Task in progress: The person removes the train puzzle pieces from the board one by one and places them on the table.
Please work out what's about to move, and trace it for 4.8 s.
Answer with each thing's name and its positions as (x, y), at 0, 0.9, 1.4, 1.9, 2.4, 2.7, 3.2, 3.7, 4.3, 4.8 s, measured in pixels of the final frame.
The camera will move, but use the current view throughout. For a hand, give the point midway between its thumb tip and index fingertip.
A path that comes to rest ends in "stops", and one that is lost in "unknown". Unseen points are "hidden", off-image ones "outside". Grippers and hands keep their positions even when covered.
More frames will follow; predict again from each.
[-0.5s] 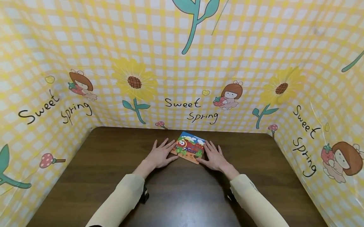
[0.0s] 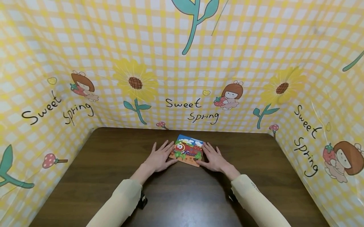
square train puzzle board: (187, 151) (179, 158) (175, 161) stops
white and red corner puzzle piece: (198, 146) (190, 151) (185, 152) stops
blue and white sky puzzle piece: (192, 143) (183, 149) (178, 151) stops
cloud and yellow-green puzzle piece: (185, 142) (176, 149) (171, 152) (169, 153) stops
right hand: (193, 152) (185, 157) (180, 159) (178, 160) (177, 160) (177, 158) (178, 155) stops

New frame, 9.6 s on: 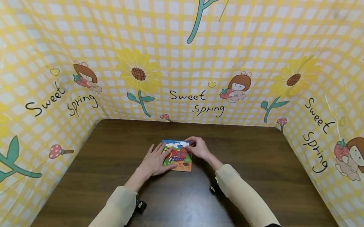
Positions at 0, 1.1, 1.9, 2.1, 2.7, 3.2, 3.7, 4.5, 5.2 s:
white and red corner puzzle piece: (186, 146) (186, 147) (190, 147) (194, 147) (208, 147) (221, 148) stops
right hand: (179, 144) (181, 145) (186, 144) (190, 144) (203, 145) (216, 145) (219, 147) stops

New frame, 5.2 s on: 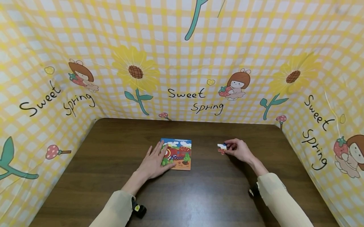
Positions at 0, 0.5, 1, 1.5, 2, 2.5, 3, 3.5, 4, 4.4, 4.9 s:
right hand: (218, 146) (205, 139) (187, 142) (179, 144) (177, 144) (174, 145) stops

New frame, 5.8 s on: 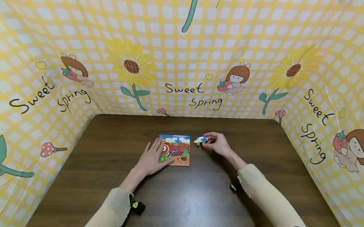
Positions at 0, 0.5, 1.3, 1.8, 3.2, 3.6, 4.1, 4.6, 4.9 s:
blue and white sky puzzle piece: (201, 141) (209, 141) stops
right hand: (197, 140) (204, 141) (207, 142) (208, 142) (179, 137) (167, 139) (163, 140) stops

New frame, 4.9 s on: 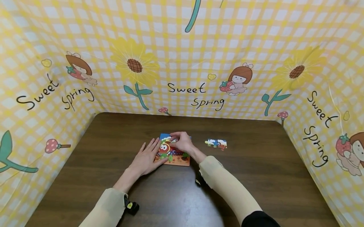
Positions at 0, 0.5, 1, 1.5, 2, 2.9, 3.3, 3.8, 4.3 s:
cloud and yellow-green puzzle piece: (171, 139) (172, 139) (171, 140) (172, 138) (184, 138) (199, 141) (198, 142) (198, 142) (197, 145)
right hand: (163, 139) (162, 139) (162, 139) (164, 138) (181, 137) (195, 140) (195, 141) (193, 141) (181, 147)

